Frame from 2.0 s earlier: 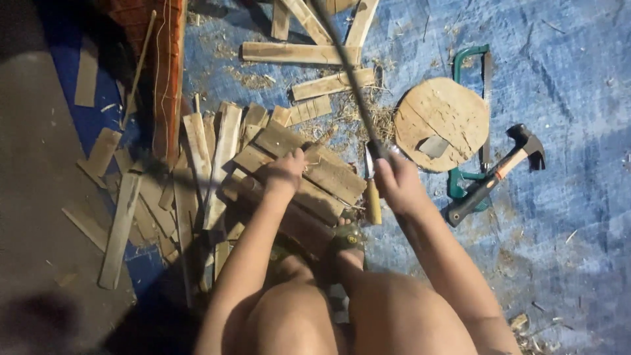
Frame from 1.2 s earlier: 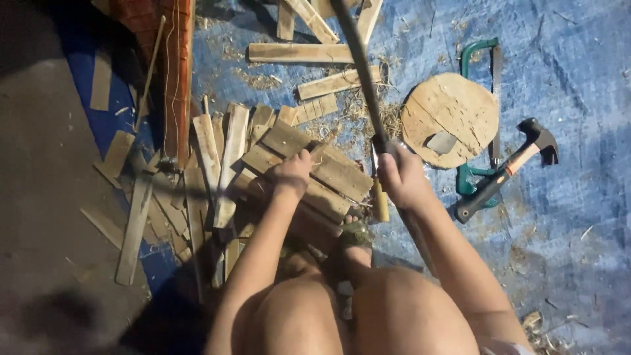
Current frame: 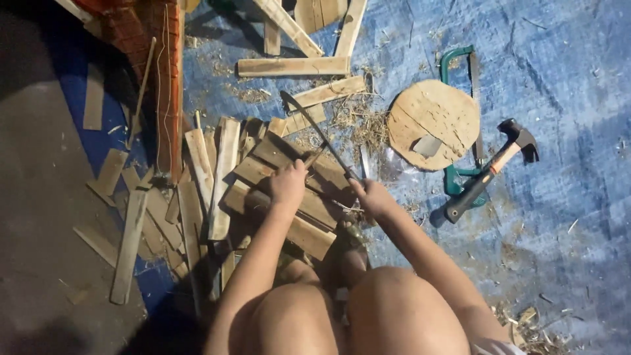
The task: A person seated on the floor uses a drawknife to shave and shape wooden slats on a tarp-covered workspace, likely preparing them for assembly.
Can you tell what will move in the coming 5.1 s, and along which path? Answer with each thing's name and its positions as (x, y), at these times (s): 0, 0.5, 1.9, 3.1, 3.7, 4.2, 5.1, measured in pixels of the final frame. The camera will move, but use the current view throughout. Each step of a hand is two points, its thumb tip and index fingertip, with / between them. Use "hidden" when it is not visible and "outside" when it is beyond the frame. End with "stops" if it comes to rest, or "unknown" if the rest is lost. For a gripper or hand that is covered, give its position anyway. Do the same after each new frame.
long hooked billhook knife: (343, 166) (348, 168) (354, 155) (359, 149) (346, 174) (351, 169) (349, 174)
right hand: (350, 182)/(358, 193) (355, 184)/(360, 198) (363, 171)/(358, 184) (364, 174)/(367, 188) (356, 184)/(350, 203) (351, 178)/(356, 195) (353, 193)/(359, 202)

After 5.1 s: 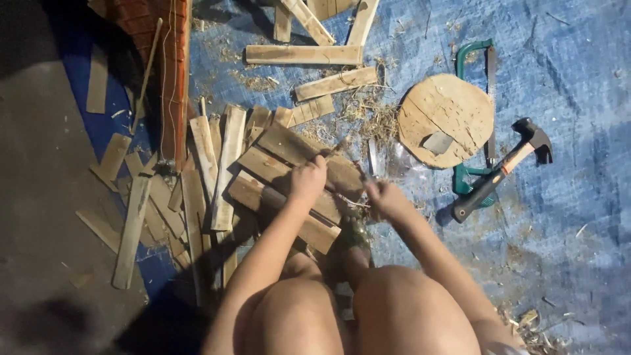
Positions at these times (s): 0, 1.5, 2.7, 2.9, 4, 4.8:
long hooked billhook knife: (359, 170) (354, 165) (350, 165) (345, 167) (384, 162) (386, 167)
short wooden slat: (331, 154) (322, 159) (320, 157) (320, 160) (250, 156) (240, 158)
left hand: (321, 163)/(316, 165) (310, 167)/(311, 168) (312, 168)/(308, 166) (314, 173)/(307, 166) (257, 169)/(241, 175) (248, 159)/(241, 169)
right hand: (363, 188)/(368, 198) (356, 184)/(362, 201) (356, 177)/(361, 192) (352, 180)/(358, 201) (394, 181)/(403, 187) (342, 217)/(353, 229)

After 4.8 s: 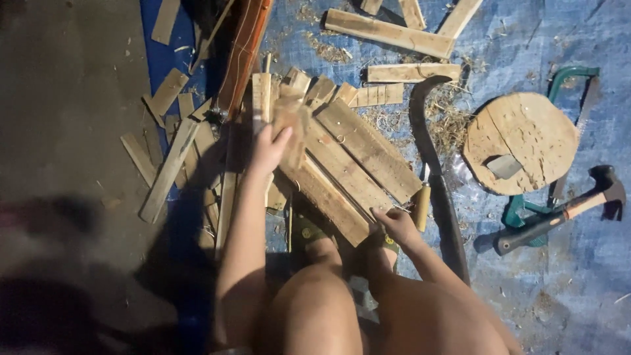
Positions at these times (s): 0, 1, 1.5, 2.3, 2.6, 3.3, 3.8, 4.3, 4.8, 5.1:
long hooked billhook knife: (436, 176) (436, 176) (436, 176) (432, 170) (432, 172) (407, 163) (394, 173) (426, 146) (400, 159) (412, 146)
short wooden slat: (289, 126) (312, 126) (311, 127) (347, 135) (347, 132) (348, 131) (354, 136) (353, 134) (357, 127) (356, 130)
left hand: (297, 130)/(286, 138) (317, 125)/(301, 132) (316, 127)/(299, 131) (347, 153)/(337, 146) (346, 151)/(335, 144) (342, 153)/(333, 137) (347, 150)/(338, 143) (348, 150)/(339, 143) (350, 144)/(341, 135) (350, 148)/(340, 142)
right hand: (375, 211)/(382, 224) (375, 211)/(387, 229) (372, 215)/(375, 219) (433, 206)/(451, 205) (432, 208)/(447, 210) (408, 202)/(406, 211) (403, 200)/(401, 217) (430, 179)/(417, 195) (403, 179)/(403, 200) (413, 178)/(411, 194)

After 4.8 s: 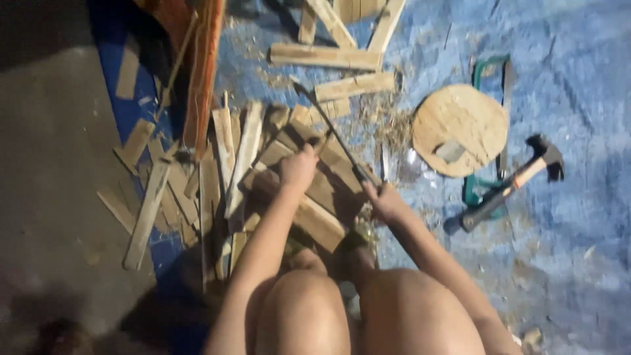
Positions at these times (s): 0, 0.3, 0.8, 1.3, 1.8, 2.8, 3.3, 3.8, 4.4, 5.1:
long hooked billhook knife: (354, 164) (357, 149) (348, 162) (371, 132) (352, 164) (350, 154) (359, 135) (346, 157) stops
right hand: (365, 182)/(370, 202) (369, 178)/(374, 194) (359, 184)/(364, 196) (383, 165)/(386, 180) (365, 182)/(368, 201) (360, 177)/(366, 191) (372, 165)/(372, 184) (354, 181)/(364, 191) (353, 177)/(364, 186) (352, 176)/(362, 188)

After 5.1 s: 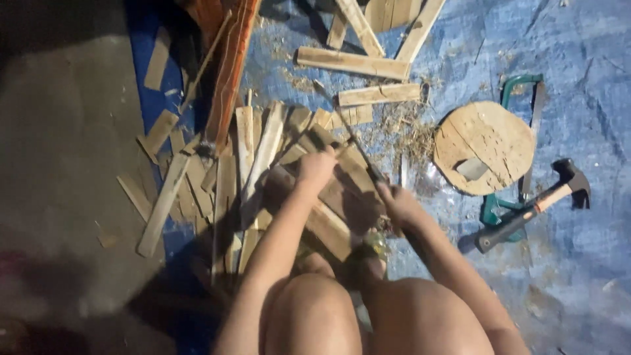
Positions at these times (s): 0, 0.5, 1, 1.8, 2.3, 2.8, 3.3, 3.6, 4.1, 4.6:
long hooked billhook knife: (369, 163) (375, 155) (367, 168) (369, 169) (371, 165) (376, 155) (368, 168) (381, 141) (366, 163) (369, 163)
right hand: (373, 186)/(380, 199) (385, 182)/(386, 197) (373, 191)/(383, 205) (380, 190)/(384, 210) (380, 184)/(382, 198) (383, 181)/(383, 198) (374, 189)/(383, 201) (391, 173)/(388, 186) (371, 185)/(381, 196) (377, 189)/(394, 202)

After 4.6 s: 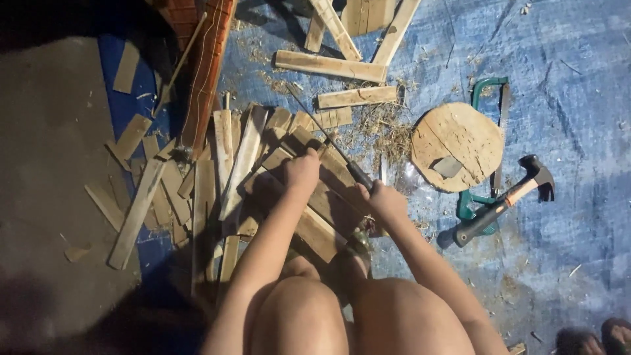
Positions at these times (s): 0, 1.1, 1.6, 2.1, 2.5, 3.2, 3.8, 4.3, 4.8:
long hooked billhook knife: (348, 160) (356, 166) (374, 137) (354, 168) (388, 128) (360, 155) (352, 167) stops
right hand: (357, 186)/(373, 197) (365, 184)/(366, 200) (390, 168)/(383, 184) (363, 188)/(365, 196) (400, 164)/(392, 184) (369, 183)/(371, 199) (362, 190)/(366, 207) (362, 185)/(367, 206) (354, 182)/(360, 200)

